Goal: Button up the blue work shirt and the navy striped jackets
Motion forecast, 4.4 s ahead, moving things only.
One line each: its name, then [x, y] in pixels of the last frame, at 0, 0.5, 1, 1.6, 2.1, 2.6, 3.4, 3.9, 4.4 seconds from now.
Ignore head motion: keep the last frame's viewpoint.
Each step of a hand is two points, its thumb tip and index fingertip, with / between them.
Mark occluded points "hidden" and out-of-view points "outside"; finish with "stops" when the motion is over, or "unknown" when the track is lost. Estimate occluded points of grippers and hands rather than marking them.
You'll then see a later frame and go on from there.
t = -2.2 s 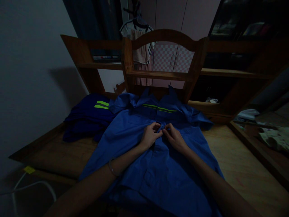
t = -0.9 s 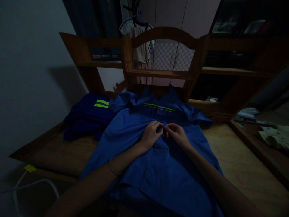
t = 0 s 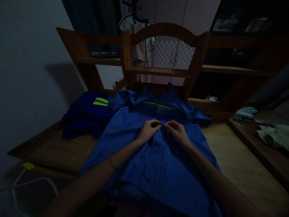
left hand: [162, 126]/[162, 123] [162, 125]/[162, 123] [161, 125]/[161, 124] [160, 124]/[160, 126] [159, 122]/[160, 122] [159, 122]/[157, 122] [159, 121]/[156, 120] [159, 121]/[159, 122] [161, 140]/[153, 145]
right hand: [166, 124]/[166, 126] [166, 125]/[166, 125] [165, 126]/[165, 126] [165, 126]/[165, 126] [166, 125]/[166, 126] [166, 125]/[167, 125] [166, 126]/[168, 121] [157, 142]/[158, 149] [157, 143]/[158, 150]

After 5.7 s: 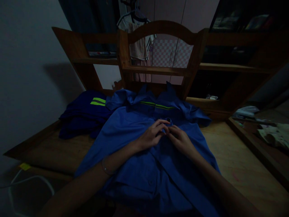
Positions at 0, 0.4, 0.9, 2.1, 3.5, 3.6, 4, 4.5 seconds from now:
left hand: [166, 134]/[170, 133] [158, 121]/[160, 121] [155, 149]/[157, 146] [160, 134]/[161, 132] [161, 133]/[160, 133] [161, 133]/[159, 132] [160, 134]/[158, 133] [161, 135]/[159, 130]
right hand: [167, 133]/[163, 131] [177, 124]/[172, 121] [180, 147]/[179, 146] [165, 134]/[164, 133] [163, 136]/[163, 135] [163, 136]/[163, 135] [163, 135]/[162, 135] [164, 134]/[164, 133]

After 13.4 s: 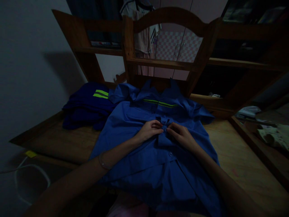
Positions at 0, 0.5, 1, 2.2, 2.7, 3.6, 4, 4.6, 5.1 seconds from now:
left hand: [165, 131]/[163, 126] [164, 131]/[163, 127] [165, 131]/[162, 127] [162, 130]/[163, 126] [165, 132]/[163, 127] [163, 130]/[163, 128] [164, 128]/[163, 128] [162, 125]/[161, 127] [164, 127]/[163, 126]

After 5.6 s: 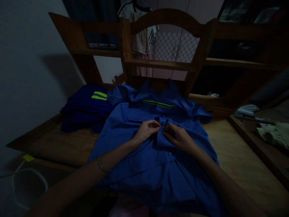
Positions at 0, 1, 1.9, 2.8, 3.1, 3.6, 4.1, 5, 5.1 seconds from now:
blue work shirt: [158, 141] [157, 141] [158, 141] [158, 141] [158, 141] [156, 142] [151, 152] stops
left hand: [162, 128]/[161, 127] [162, 128]/[162, 127] [162, 128]/[161, 127] [163, 124]/[162, 127] [165, 127]/[166, 127] [167, 144]/[171, 125] [176, 152]/[173, 133] [149, 189]/[162, 187] [146, 199]/[157, 194]
right hand: [165, 134]/[167, 133] [166, 134]/[167, 133] [166, 134]/[167, 133] [166, 132]/[167, 132] [167, 131]/[168, 132] [169, 129]/[170, 131] [173, 172]/[176, 156] [185, 176]/[186, 172] [177, 188]/[176, 185]

